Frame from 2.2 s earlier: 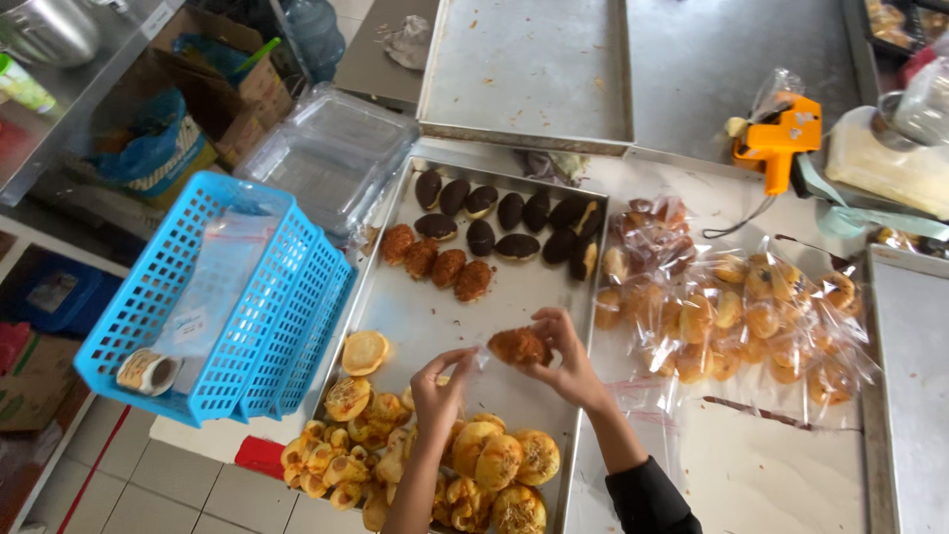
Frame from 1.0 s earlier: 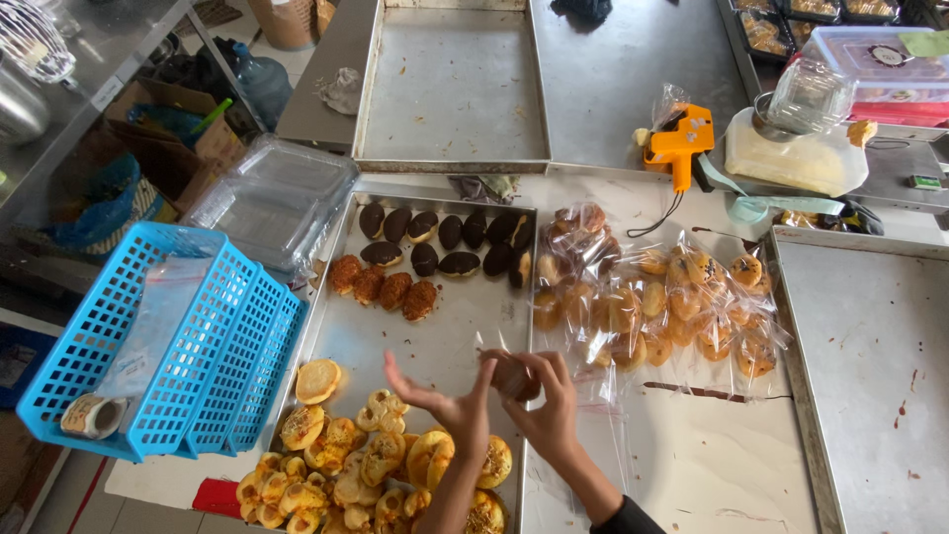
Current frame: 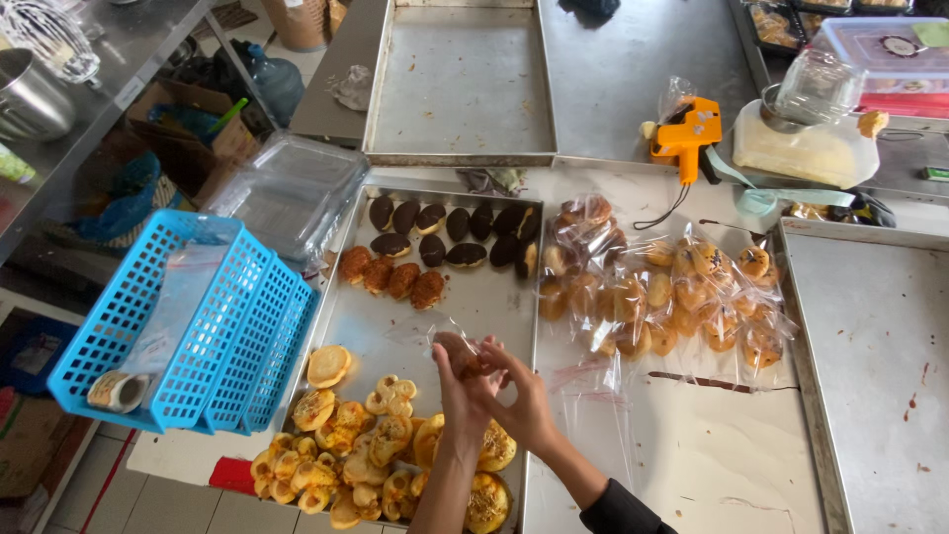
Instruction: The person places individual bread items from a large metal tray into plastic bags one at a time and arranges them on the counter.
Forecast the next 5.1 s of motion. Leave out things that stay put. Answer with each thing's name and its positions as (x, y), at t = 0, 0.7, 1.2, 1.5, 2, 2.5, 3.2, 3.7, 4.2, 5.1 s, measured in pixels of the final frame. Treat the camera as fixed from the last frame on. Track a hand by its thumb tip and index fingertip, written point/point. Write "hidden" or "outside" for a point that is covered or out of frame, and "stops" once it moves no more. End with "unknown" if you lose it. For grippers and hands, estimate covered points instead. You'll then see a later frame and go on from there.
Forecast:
brown floss-topped bun: (460, 356) (450, 357) (448, 334) (442, 342) (430, 343) (502, 342) (635, 242) (624, 223) stops
clear plastic bag: (457, 347) (434, 344) (444, 332) (440, 333) (433, 329) (502, 336) (635, 236) (624, 223) stops
left hand: (432, 355)/(484, 346) (427, 349)/(467, 332) (443, 358)/(432, 340) (435, 357)/(431, 345) (441, 350)/(411, 344) (407, 373)/(395, 360) (620, 505)/(614, 496) (386, 476)/(380, 481) (479, 183)/(458, 192) (477, 291)/(481, 282)
right hand: (479, 389)/(483, 345) (462, 356)/(456, 349) (452, 313)/(453, 314) (448, 325)/(452, 325) (440, 349)/(449, 355) (502, 325)/(499, 310) (636, 191)/(635, 185) (522, 208)/(530, 199) (498, 180)/(516, 178) (560, 429)/(568, 392)

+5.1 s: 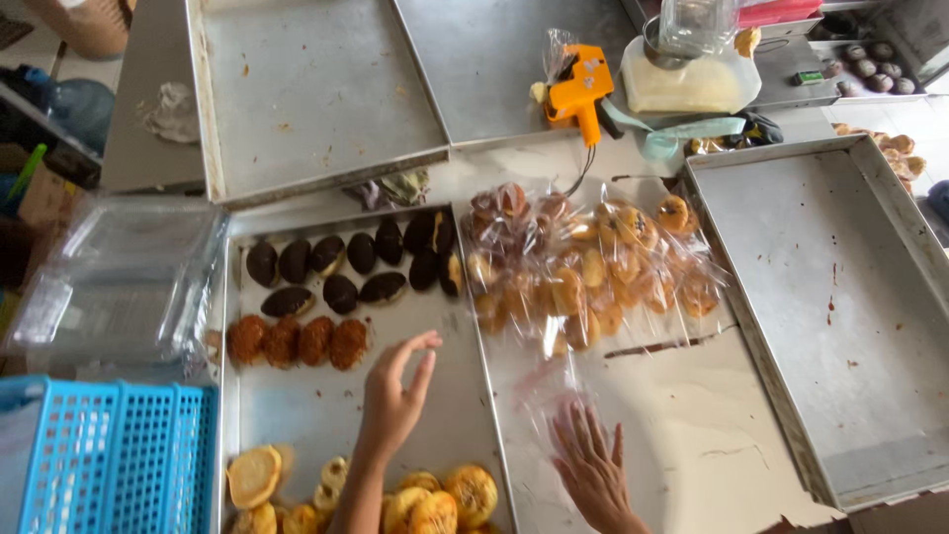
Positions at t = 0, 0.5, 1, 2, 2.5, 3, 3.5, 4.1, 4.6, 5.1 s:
brown floss-topped bun: (348, 343) (348, 343) (348, 343) (348, 343) (348, 343) (356, 368) (369, 405) (464, 443) (438, 455) (421, 454)
clear plastic bag: (556, 403) (580, 442) (514, 460) (397, 509) (351, 453) (312, 475) (317, 452) (422, 438) (434, 443) (403, 438)
left hand: (432, 351)/(434, 336) (584, 456)/(589, 458) (493, 468)/(500, 464) (387, 495)/(409, 510) (323, 479)/(325, 473) (285, 500)/(292, 491) (287, 476)/(295, 463) (387, 453)/(393, 451) (419, 474)/(384, 445) (398, 432)/(416, 418)
right hand: (556, 458)/(555, 417) (614, 474)/(599, 444) (535, 464)/(557, 428) (390, 524)/(390, 514) (372, 443)/(352, 436) (386, 368)/(366, 322) (388, 419)/(387, 345) (473, 462)/(505, 376) (447, 465)/(454, 410) (439, 475)/(430, 430)

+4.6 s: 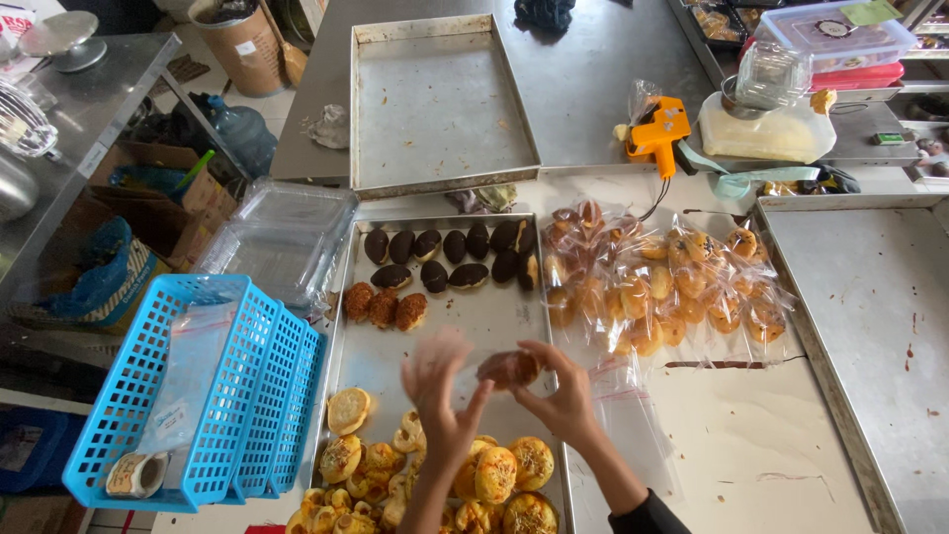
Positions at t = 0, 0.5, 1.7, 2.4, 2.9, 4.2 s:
brown floss-topped bun: (507, 369) (488, 384) (607, 227) hidden hidden hidden
clear plastic bag: (501, 371) (472, 375) (611, 231) hidden hidden hidden
clear plastic bag: hidden hidden (602, 399) (592, 398) (516, 443) (415, 419)
left hand: (491, 381)/(466, 352) (469, 366)/(483, 362) (625, 435)/(609, 424) (579, 389)/(596, 395) (502, 406)/(506, 406) (394, 410)/(399, 409)
right hand: (512, 386)/(523, 337) (501, 401)/(498, 361) (632, 270)/(637, 256) (599, 417)/(594, 413) (530, 441)/(520, 433) (430, 438)/(407, 426)

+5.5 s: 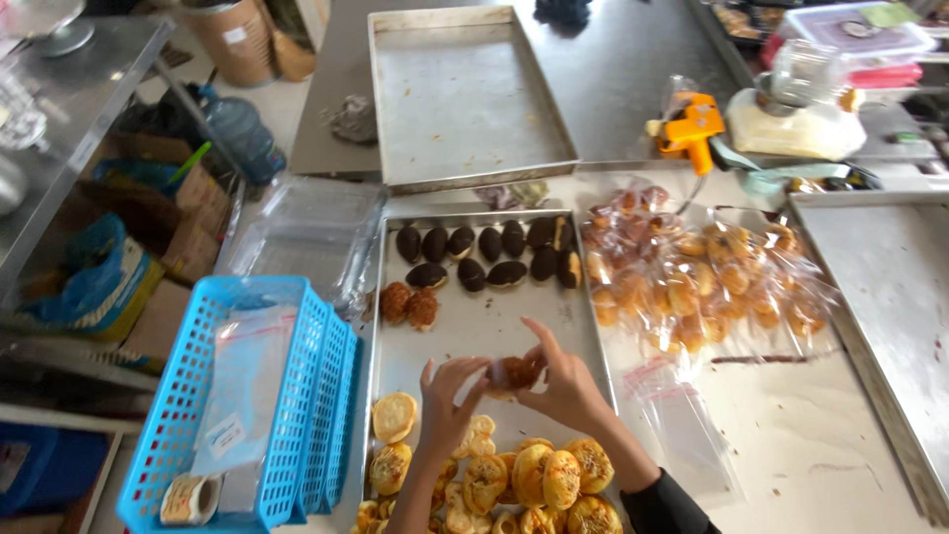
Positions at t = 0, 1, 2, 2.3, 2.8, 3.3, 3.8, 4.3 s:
brown floss-topped bun: (513, 374) (532, 375) (592, 210) stops
clear plastic bag: (498, 375) (519, 363) (592, 213) stops
clear plastic bag: hidden hidden hidden (670, 406) (634, 408) (582, 430) (566, 430) (579, 414)
left hand: (485, 380)/(486, 365) (504, 362)/(523, 356) (497, 404)/(503, 392) (553, 393)/(563, 386) (641, 416)/(647, 417) (586, 408)/(584, 410) (559, 387)/(551, 396) (536, 389)/(546, 377)
right hand: (519, 395)/(524, 320) (532, 403)/(543, 355) (633, 256)/(626, 246) (670, 447)/(674, 408) (656, 455)/(652, 419) (605, 426)/(597, 406) (596, 401)/(590, 389) (607, 395)/(600, 395)

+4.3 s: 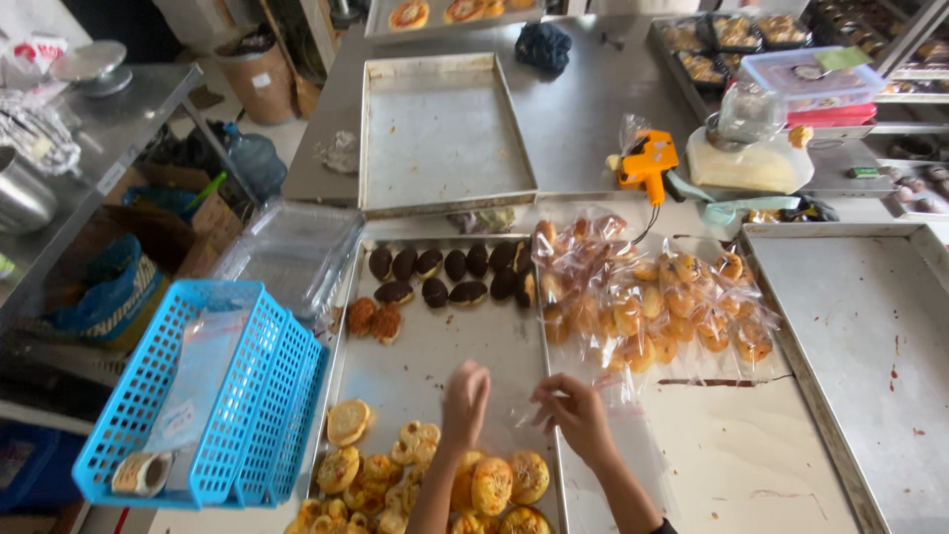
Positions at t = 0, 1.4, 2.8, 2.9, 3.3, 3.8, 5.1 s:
brown floss-topped bun: (385, 323) (385, 323) (431, 345) (446, 352) (472, 382) (459, 384) (571, 232)
clear plastic bag: (522, 412) (477, 428) (399, 361) (422, 361) (463, 383) (457, 381) (571, 232)
left hand: (483, 386)/(497, 378) (460, 434)/(478, 439) (379, 365)/(385, 366) (399, 368)/(404, 367) (453, 380)/(458, 370) (446, 364)/(462, 368) (494, 400)/(488, 393)
right hand: (544, 392)/(538, 393) (467, 477)/(466, 473) (440, 364)/(454, 307) (454, 374)/(464, 313) (478, 402)/(479, 332) (467, 407)/(471, 355) (551, 328)/(553, 308)

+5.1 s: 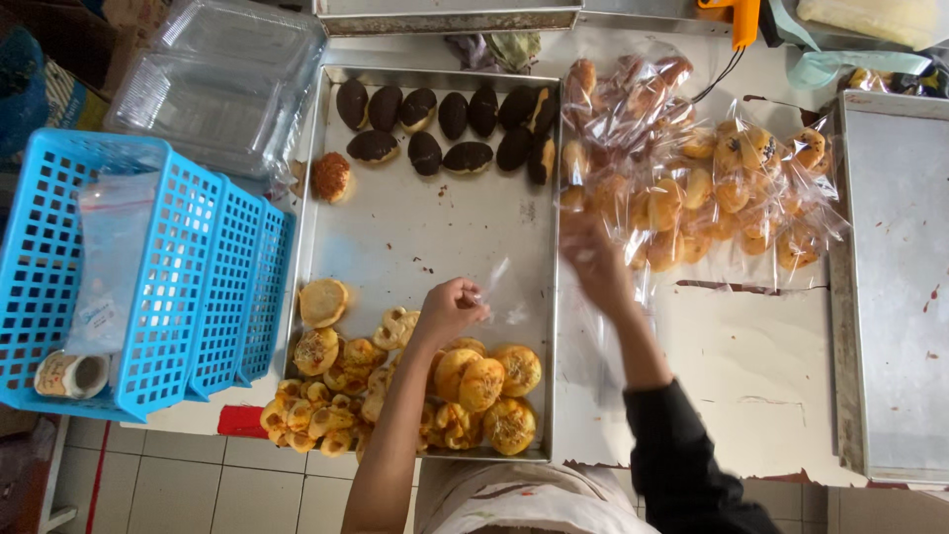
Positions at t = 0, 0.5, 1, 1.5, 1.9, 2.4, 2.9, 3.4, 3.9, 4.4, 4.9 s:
brown floss-topped bun: (331, 177) (331, 177) (332, 155) (357, 241) (451, 309) (518, 344) (517, 324) (506, 321) (508, 349) (480, 356) (479, 372)
clear plastic bag: (501, 294) (410, 304) (304, 346) (334, 332) (432, 352) (469, 363) (494, 320) (499, 320) (502, 342) (455, 323) (467, 335)
left hand: (486, 313)/(479, 303) (386, 299)/(389, 295) (295, 334)/(297, 330) (312, 314)/(317, 314) (423, 322)/(427, 336) (475, 328)/(482, 345) (481, 315)/(476, 300) (489, 339)/(477, 302) (498, 386)/(494, 328) (490, 359)/(467, 343) (469, 346)/(466, 345)
right hand: (562, 244)/(568, 219) (434, 269)/(432, 247) (335, 183)/(337, 140) (373, 254)/(381, 199) (477, 325)/(460, 253) (525, 366)/(508, 282) (518, 338)/(537, 274) (510, 327)/(543, 278) (490, 355)/(522, 294) (477, 363)/(532, 346) (478, 370)/(509, 355)

